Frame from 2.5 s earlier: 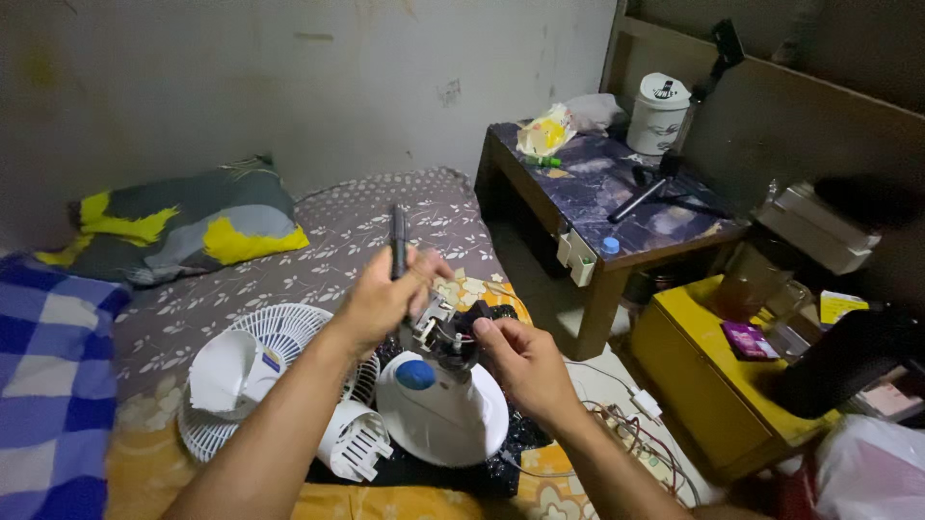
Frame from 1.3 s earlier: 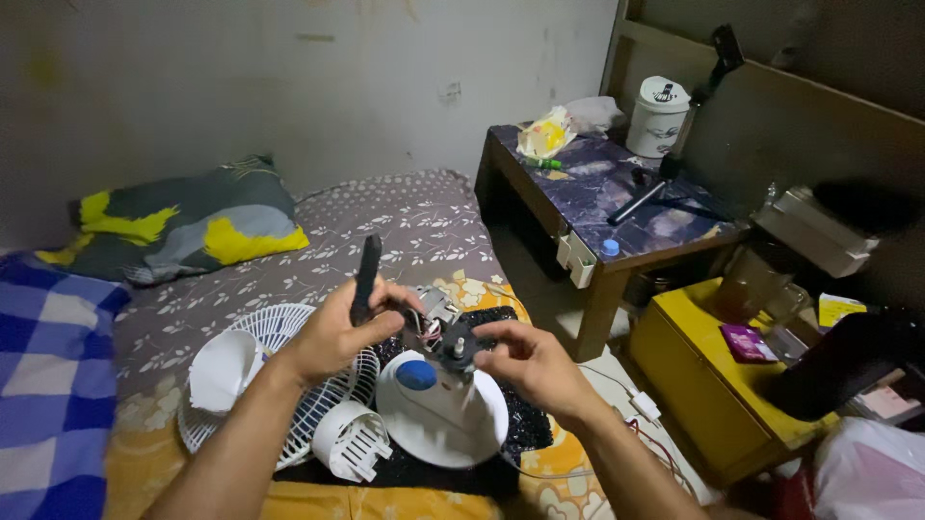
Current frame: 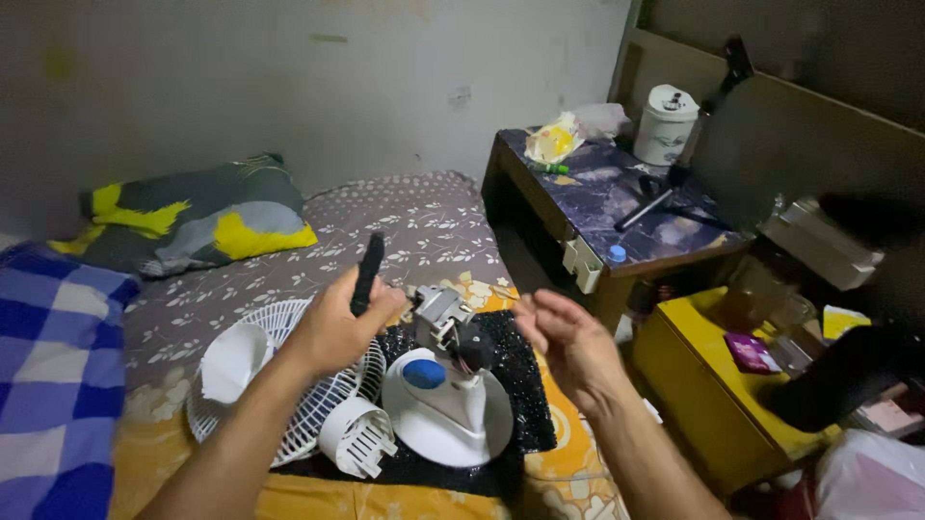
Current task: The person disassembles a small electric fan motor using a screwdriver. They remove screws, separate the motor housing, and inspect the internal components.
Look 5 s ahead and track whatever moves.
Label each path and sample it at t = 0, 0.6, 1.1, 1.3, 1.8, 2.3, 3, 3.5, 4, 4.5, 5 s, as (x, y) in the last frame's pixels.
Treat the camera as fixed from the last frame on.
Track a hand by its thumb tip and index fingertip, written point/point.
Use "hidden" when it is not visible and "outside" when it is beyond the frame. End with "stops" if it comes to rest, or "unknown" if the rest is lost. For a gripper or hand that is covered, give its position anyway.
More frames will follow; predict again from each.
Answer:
black-handled screwdriver: (366, 283) (224, 297) (212, 354) (221, 356) (234, 356) (235, 354) (226, 340) (409, 367) (505, 332) (500, 320) (503, 323)
white fan base with exposed motor: (452, 371) (393, 376) (393, 376) (393, 376) (393, 376) (393, 376) (393, 376) (393, 376) (452, 371) (459, 376) (462, 377)
white plastic motor cover: (236, 363) (236, 363) (256, 375) (263, 377) (273, 378) (278, 378) (269, 368) (256, 361) stops
long thin metal screw: (504, 295) (407, 343) (315, 388) (318, 394) (306, 412) (306, 395) hidden hidden hidden hidden hidden
left hand: (401, 295)/(383, 302) (260, 308)/(245, 322) (231, 377)/(233, 341) (238, 379)/(244, 339) (249, 376)/(252, 340) (247, 373)/(254, 343) (244, 356)/(242, 326) (394, 385)/(408, 364) (418, 319)/(411, 298) (453, 305)/(440, 299) (439, 311)/(431, 297)
right hand: (546, 312)/(539, 293) (357, 346)/(335, 338) (325, 379)/(322, 383) (332, 388)/(325, 384) (318, 402)/(330, 379) (315, 404)/(312, 392) (340, 378)/(327, 377) (426, 351)/(421, 339) (539, 342)/(520, 334) (529, 329)/(516, 338) (523, 326)/(512, 334)

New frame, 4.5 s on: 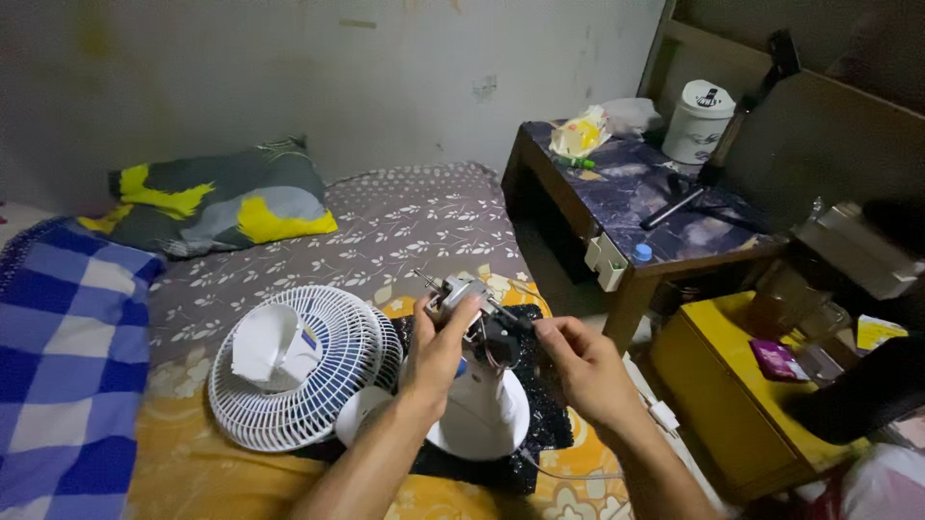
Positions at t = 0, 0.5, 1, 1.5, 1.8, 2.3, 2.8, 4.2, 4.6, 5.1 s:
black-handled screwdriver: (516, 321) (519, 324) (516, 322) (520, 321) (513, 316) (517, 318) (514, 316) hidden (537, 287) (536, 288)
left hand: (470, 302)/(456, 295) (456, 307)/(447, 293) (460, 303)/(454, 289) (466, 304)/(456, 293) (469, 305)/(409, 259) (474, 309)/(465, 284) stops
right hand: (545, 331)/(532, 339) (540, 328)/(528, 335) (520, 323)/(517, 335) (525, 340)/(538, 308) (527, 315)/(529, 344) (532, 334)/(542, 317) (520, 332)/(530, 297) (497, 299)/(493, 296) (497, 299)/(497, 300) (498, 298)/(500, 300)

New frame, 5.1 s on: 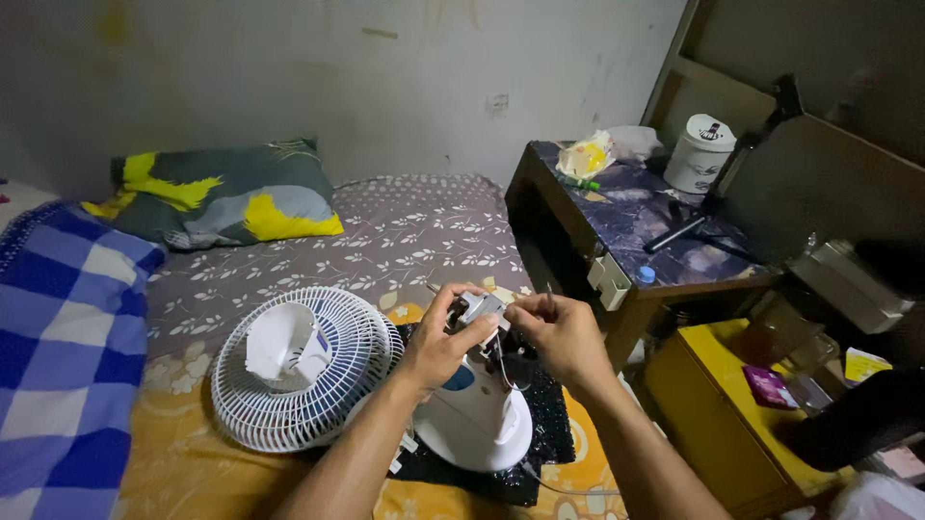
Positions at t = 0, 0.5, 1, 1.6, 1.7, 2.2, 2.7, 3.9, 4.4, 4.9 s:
black-handled screwdriver: (551, 302) (563, 319) (556, 303) (555, 300) (554, 300) (551, 297) (559, 301) (559, 308) (557, 304) (556, 300)

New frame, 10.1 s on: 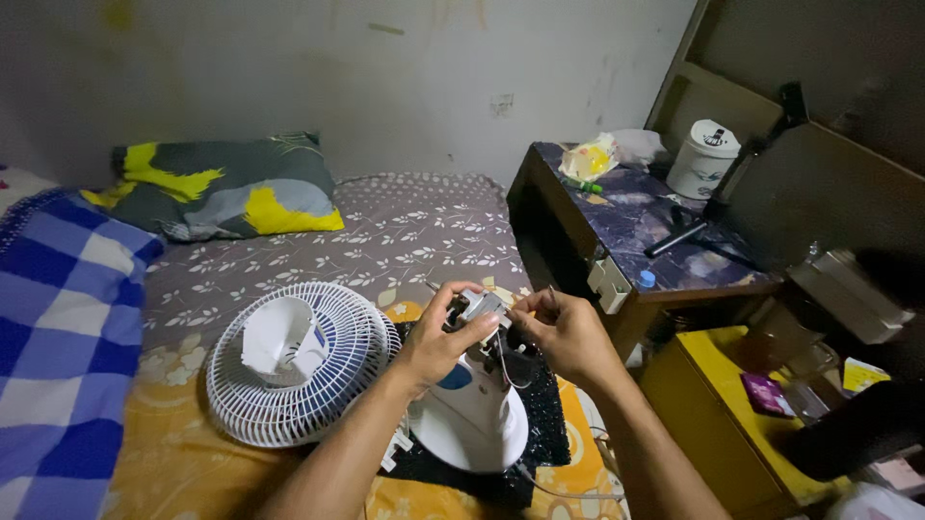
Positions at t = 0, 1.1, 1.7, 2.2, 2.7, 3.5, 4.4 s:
black-handled screwdriver: (554, 299) hidden (576, 316) (575, 346) (548, 336) (522, 332) (520, 333)
white fan base with exposed motor: (474, 383) (479, 375) (476, 378) (477, 376) (486, 378) (498, 397) (497, 401)
left hand: (493, 319)/(483, 295) (491, 320)/(482, 288) (465, 354)/(436, 275) (481, 305)/(483, 298) (448, 241)/(461, 250) (487, 268)/(496, 294) (488, 276)/(491, 304)
right hand: (515, 315)/(519, 317) (529, 360)/(532, 354) (580, 327)/(565, 289) (569, 365)/(567, 349) (553, 351)/(535, 339) (535, 337)/(544, 352) (531, 325)/(539, 355)

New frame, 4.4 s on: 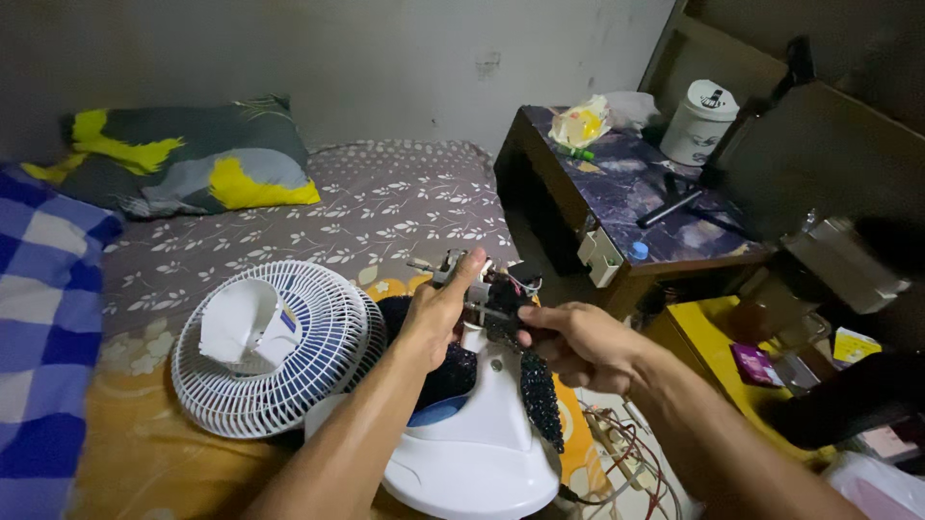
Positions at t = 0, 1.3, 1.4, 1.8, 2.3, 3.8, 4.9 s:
black-handled screwdriver: (513, 319) (523, 331) (517, 331) (518, 329) (523, 329) (532, 331) (522, 334)
left hand: (478, 258)/(482, 286) (502, 318)/(472, 275) (499, 318)/(471, 276) (494, 313)/(468, 276) (508, 324)/(471, 282) stops
right hand: (525, 310)/(533, 343) (529, 343)/(541, 330) (534, 348)/(537, 335) (529, 328)/(548, 333) (532, 345)/(553, 339) (551, 325)/(555, 353) (527, 347)/(548, 322)

